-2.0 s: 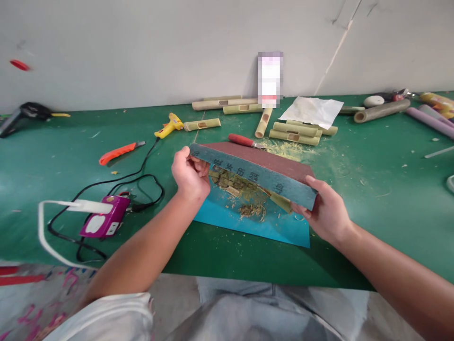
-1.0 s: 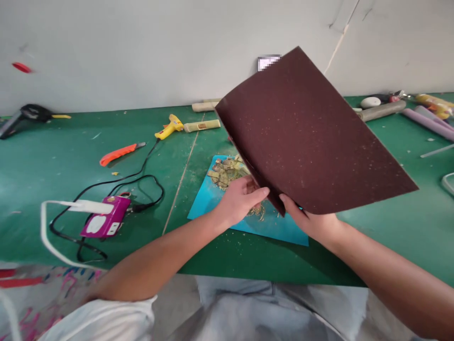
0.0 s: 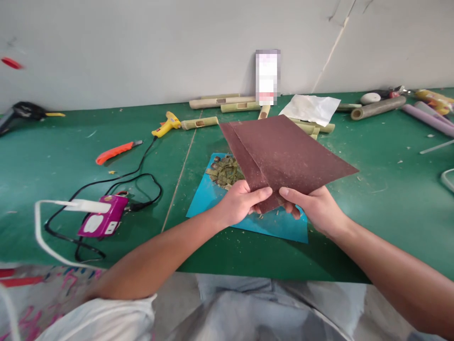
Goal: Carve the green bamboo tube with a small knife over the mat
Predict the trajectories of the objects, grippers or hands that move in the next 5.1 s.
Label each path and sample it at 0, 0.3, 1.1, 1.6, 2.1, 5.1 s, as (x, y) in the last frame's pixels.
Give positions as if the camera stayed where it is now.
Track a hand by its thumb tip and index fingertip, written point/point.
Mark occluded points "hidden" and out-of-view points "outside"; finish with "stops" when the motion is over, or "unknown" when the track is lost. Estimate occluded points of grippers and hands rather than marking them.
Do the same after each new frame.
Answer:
large brown sandpaper sheet: (287, 158) (294, 153) (297, 160) (307, 154) (309, 157) outside
long sandpaper strip: hidden (254, 178) (252, 179) (254, 184) (256, 191) (222, 202)
left hand: (277, 189)/(270, 199) (270, 186)/(257, 202) (253, 175)/(241, 183) (256, 178)/(249, 186) (263, 179)/(253, 187) (221, 151)/(218, 161)
right hand: (280, 188)/(289, 204) (285, 186)/(294, 202) (304, 169)/(303, 157) (313, 168)/(308, 156) (310, 169)/(306, 158) outside

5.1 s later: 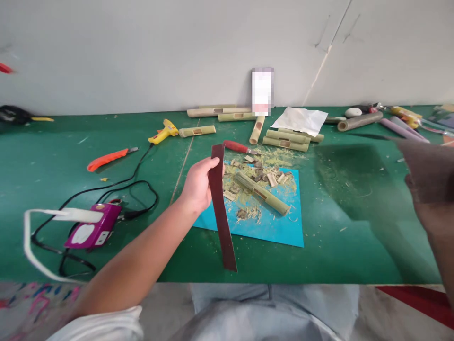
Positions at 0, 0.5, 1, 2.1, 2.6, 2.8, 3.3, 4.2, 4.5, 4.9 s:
large brown sandpaper sheet: (429, 169) (399, 182) (372, 177) stops
long sandpaper strip: (221, 208) (223, 209) (224, 208) (230, 222) (232, 229) (241, 230) (243, 233) stops
left hand: (220, 159)/(218, 168) (221, 160)/(221, 168) (231, 163)/(227, 171) (249, 182)/(246, 182) (244, 176)/(244, 179) (241, 172)/(240, 185) (249, 180)/(242, 186) (247, 179)/(239, 191) (247, 180)/(238, 193) (245, 178)/(238, 187)
right hand: outside (427, 192)/(411, 193) unknown

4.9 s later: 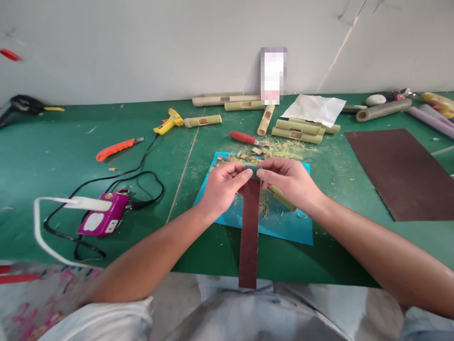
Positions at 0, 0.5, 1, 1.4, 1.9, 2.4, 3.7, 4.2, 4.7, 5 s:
long sandpaper strip: (250, 230) (256, 230) (261, 233) (264, 235) (263, 238) (259, 237) (281, 235) (283, 219) (279, 156) (244, 79)
small sandpaper piece: hidden hidden hidden hidden hidden hidden (237, 175) (239, 164) (213, 146) (208, 142)
left hand: (253, 171)/(245, 180) (253, 167)/(250, 179) (253, 171)/(249, 179) (253, 172)/(249, 183) (253, 176)/(249, 190) (247, 171)/(242, 185) (251, 172)/(248, 176) (242, 159)/(238, 172) (213, 138)/(212, 151) (208, 137)/(207, 150)
right hand: (255, 173)/(255, 174) (256, 174)/(260, 173) (252, 176)/(256, 176) (254, 173)/(261, 180) (254, 176)/(259, 181) (252, 180)/(257, 186) (248, 184)/(258, 196) (250, 181)/(260, 192) (279, 96)/(282, 105) (290, 63)/(292, 62)

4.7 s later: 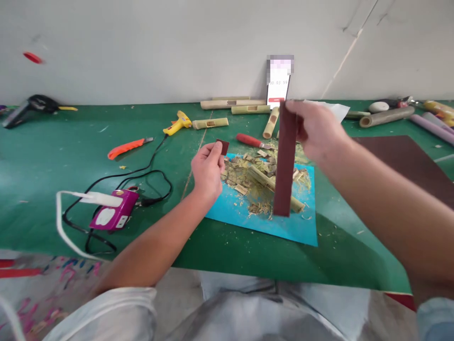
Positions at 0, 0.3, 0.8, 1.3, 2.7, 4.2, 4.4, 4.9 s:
long sandpaper strip: (285, 159) (253, 85) (242, 133) stops
small sandpaper piece: (223, 148) (218, 143) (238, 155) (251, 173) (251, 165) (247, 168) (249, 173) (253, 174)
left hand: (223, 140)/(221, 152) (218, 139)/(217, 151) (241, 156)/(240, 154) (255, 174)/(257, 172) (250, 165)/(252, 165) (249, 169)/(250, 168) (251, 172)/(254, 170) (253, 174)/(255, 170)
right hand: (287, 102)/(290, 111) (298, 71)/(300, 71) (288, 191)/(287, 181) (287, 206)/(285, 200) (287, 205)/(289, 204) stops

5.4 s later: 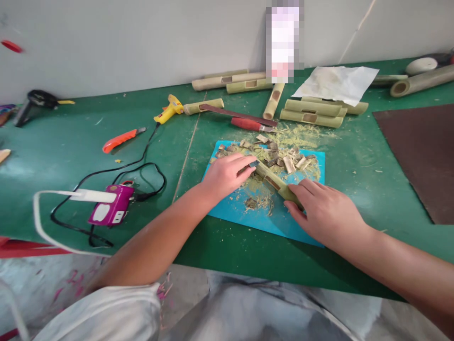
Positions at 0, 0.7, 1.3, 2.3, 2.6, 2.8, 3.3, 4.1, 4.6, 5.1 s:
small sandpaper piece: (251, 165) (255, 165) (253, 158) (265, 173) (251, 157) (256, 164) (251, 158) (267, 172) (252, 159) (265, 172)
left hand: (252, 166)/(256, 160) (256, 167)/(259, 163) (257, 167)/(259, 166) (258, 168)/(261, 164) (256, 167)/(259, 164) (257, 169)/(261, 166) (258, 170)/(260, 167) (265, 177)/(266, 170) (261, 174)/(263, 168) (263, 178)/(266, 172)

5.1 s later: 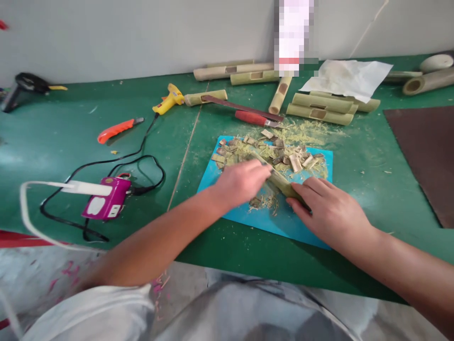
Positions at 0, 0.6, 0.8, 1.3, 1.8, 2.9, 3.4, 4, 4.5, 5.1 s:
small sandpaper piece: (270, 169) (262, 162) (261, 159) (256, 152) (258, 155) (274, 173) (271, 169) (281, 183) (281, 181) (284, 184)
left hand: (268, 175)/(271, 169) (267, 174)/(269, 169) (268, 176)/(271, 169) (263, 165)/(264, 160) (261, 163)/(264, 160) (266, 171)/(268, 168) (267, 172)/(268, 170) (274, 179)/(273, 177) (276, 181)/(275, 180) (278, 187)/(276, 185)

